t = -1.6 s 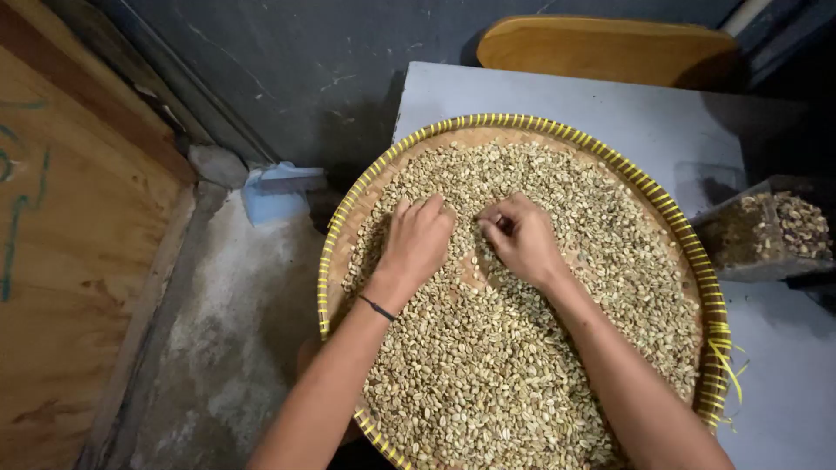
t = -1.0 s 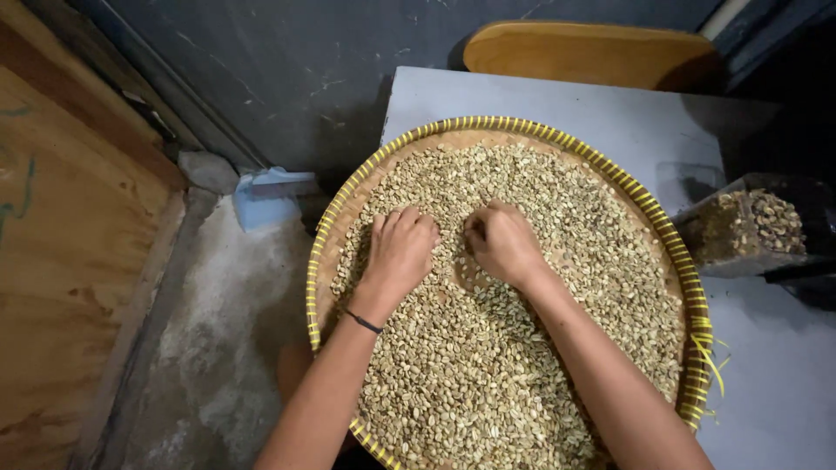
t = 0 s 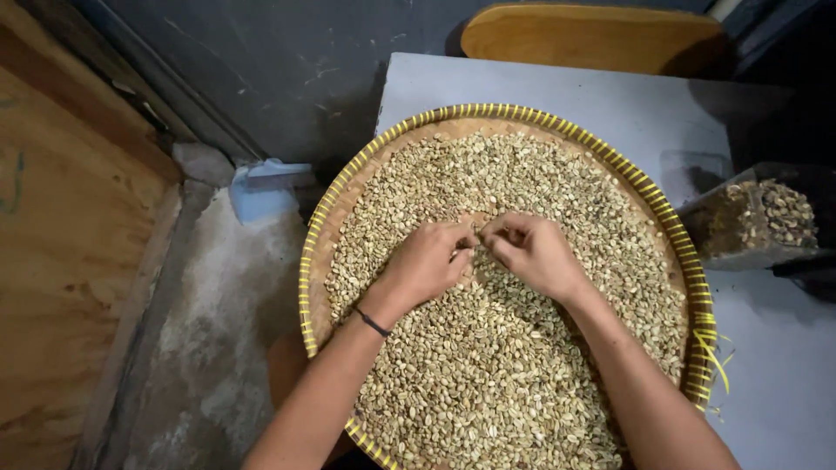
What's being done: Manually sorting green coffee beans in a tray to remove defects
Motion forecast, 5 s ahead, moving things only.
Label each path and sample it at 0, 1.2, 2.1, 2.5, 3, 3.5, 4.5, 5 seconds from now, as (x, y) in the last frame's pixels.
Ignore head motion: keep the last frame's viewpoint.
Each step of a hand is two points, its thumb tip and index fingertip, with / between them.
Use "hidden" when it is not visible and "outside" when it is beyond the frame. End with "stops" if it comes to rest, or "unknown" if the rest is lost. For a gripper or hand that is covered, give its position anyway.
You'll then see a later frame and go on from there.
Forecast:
left hand: (464, 257)/(468, 257) (464, 229)/(468, 237) (458, 241)/(463, 241) (466, 230)/(460, 237) (438, 201)/(445, 213) (454, 234)/(462, 230) (449, 205)/(461, 214) (455, 219)/(460, 219)
right hand: (488, 250)/(482, 241) (511, 219)/(490, 215) (528, 215)/(507, 217) (491, 249)/(490, 244) (481, 222)/(474, 220) (469, 252)/(472, 246) (506, 241)/(496, 252) (489, 254)/(479, 250)

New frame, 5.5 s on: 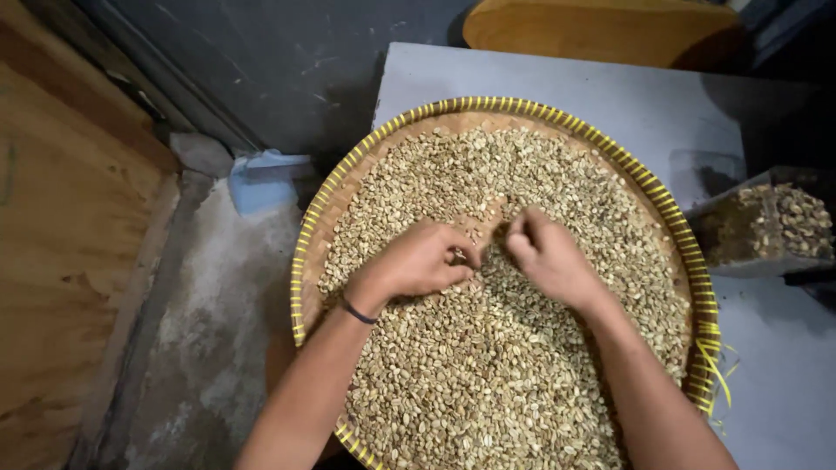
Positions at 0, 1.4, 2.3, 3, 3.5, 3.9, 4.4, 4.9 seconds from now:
handful of dark defective coffee beans: (456, 257) hidden hidden hidden hidden hidden hidden (434, 235)
left hand: (465, 279)/(476, 278) (470, 235)/(475, 239) (464, 263)/(465, 264) (464, 209)/(462, 207) (450, 207)/(458, 207) (447, 237)/(456, 230) (456, 232)/(452, 236) (452, 247)/(460, 252)
right hand: (509, 244)/(509, 242) (487, 275)/(478, 267) (503, 264)/(496, 259) (522, 236)/(517, 232) (517, 247)/(511, 226) (535, 248)/(537, 245) (518, 231)/(505, 231) (488, 268)/(483, 265)

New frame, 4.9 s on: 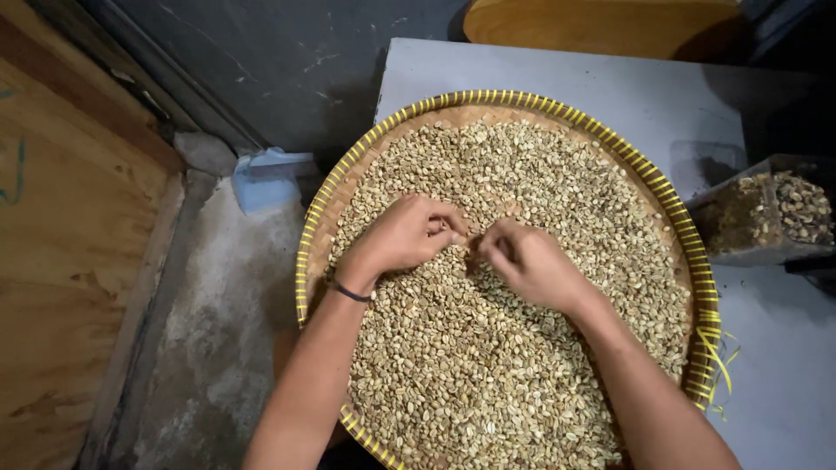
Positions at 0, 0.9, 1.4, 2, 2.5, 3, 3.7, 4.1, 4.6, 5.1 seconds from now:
handful of dark defective coffee beans: (436, 227) (424, 209) (439, 234) (449, 208) (435, 201) (422, 193) hidden hidden hidden hidden
left hand: (454, 238)/(462, 243) (433, 192)/(442, 197) (455, 249)/(465, 245) (459, 183)/(468, 202) (459, 213)/(463, 211) (427, 166)/(438, 184) (461, 193)/(466, 209) (440, 165)/(439, 148) (504, 251)/(518, 251) (453, 216)/(463, 214)
right hand: (489, 260)/(484, 257) (481, 248)/(478, 242) (530, 216)/(528, 208) (493, 225)/(488, 223) (526, 211)/(521, 212) (496, 229)/(489, 223) (532, 210)/(518, 214) (532, 211)/(504, 209) (528, 216)/(519, 201) (522, 229)/(517, 219)

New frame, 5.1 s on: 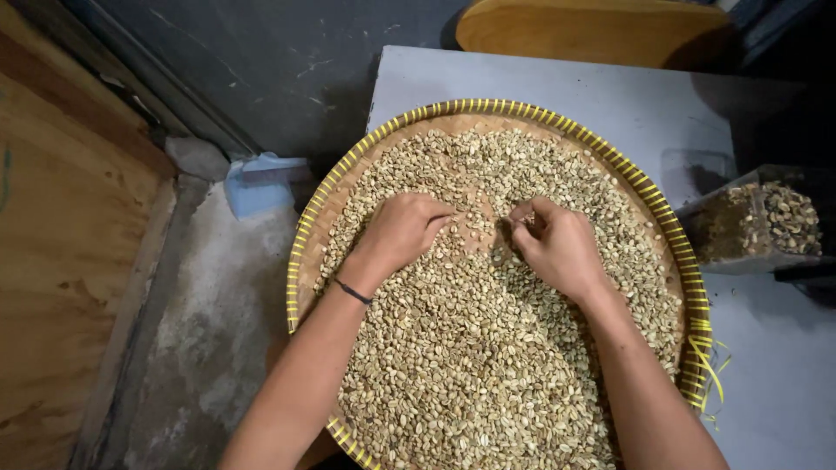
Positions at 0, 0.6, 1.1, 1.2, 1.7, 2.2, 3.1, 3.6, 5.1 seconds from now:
left hand: (444, 225)/(453, 223) (425, 185)/(431, 199) (439, 239)/(450, 237) (440, 245)/(451, 242) (448, 228)/(452, 227) (471, 210)/(466, 217) (624, 278)/(624, 251) (599, 305)/(581, 236) (433, 203)/(433, 167)
right hand: (513, 237)/(508, 227) (465, 248)/(460, 242) (500, 218)/(503, 222) (506, 215)/(502, 209) (485, 238)/(475, 229) (515, 206)/(510, 211) (545, 206)/(540, 241) outside (475, 377)/(449, 321)

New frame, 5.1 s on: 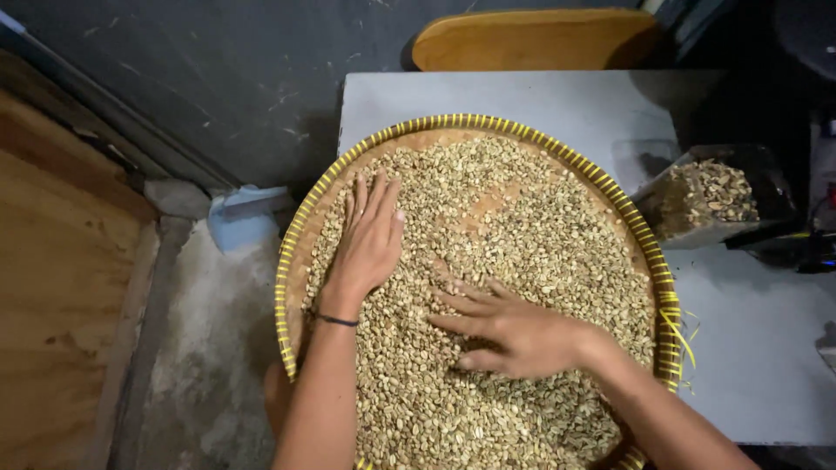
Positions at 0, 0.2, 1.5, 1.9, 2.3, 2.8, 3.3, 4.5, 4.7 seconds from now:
left hand: (399, 213)/(396, 180) (428, 226)/(437, 193) (460, 216)/(454, 217) (490, 244)/(496, 240) (494, 258)/(498, 257) (465, 213)/(474, 211) (485, 248)/(492, 247) (483, 249)/(486, 247) (475, 250)/(475, 251)
right hand: (449, 367)/(423, 319) (495, 308)/(470, 298) (518, 214)/(515, 208) (510, 218)/(509, 213) (518, 226)/(516, 226) (528, 230)/(510, 244) (509, 252)/(509, 251) (524, 217)/(523, 217) (536, 223)/(522, 225)

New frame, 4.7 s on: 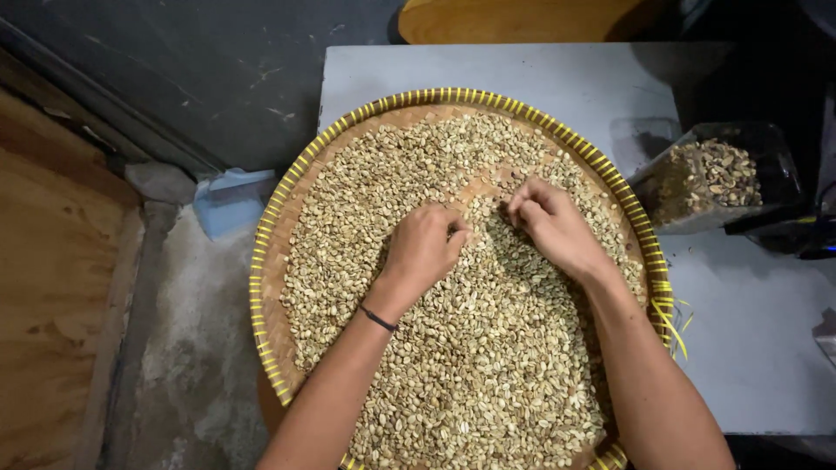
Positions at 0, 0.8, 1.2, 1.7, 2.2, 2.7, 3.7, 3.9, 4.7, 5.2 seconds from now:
left hand: (461, 239)/(460, 240) (407, 186)/(417, 184) (442, 220)/(449, 214) (427, 195)/(432, 209) (432, 203)/(438, 193) (430, 206)/(431, 201) (477, 221)/(480, 223) (490, 244)/(502, 229) (484, 236)/(500, 231) (489, 246)/(489, 247)
right hand: (524, 210)/(510, 212) (493, 227)/(497, 227) (540, 180)/(527, 181) (496, 214)/(491, 205) (494, 222)/(499, 219) (500, 218)/(504, 221) (508, 226)/(508, 222) (532, 189)/(529, 198) (517, 231)/(516, 229) (542, 200)/(524, 209)

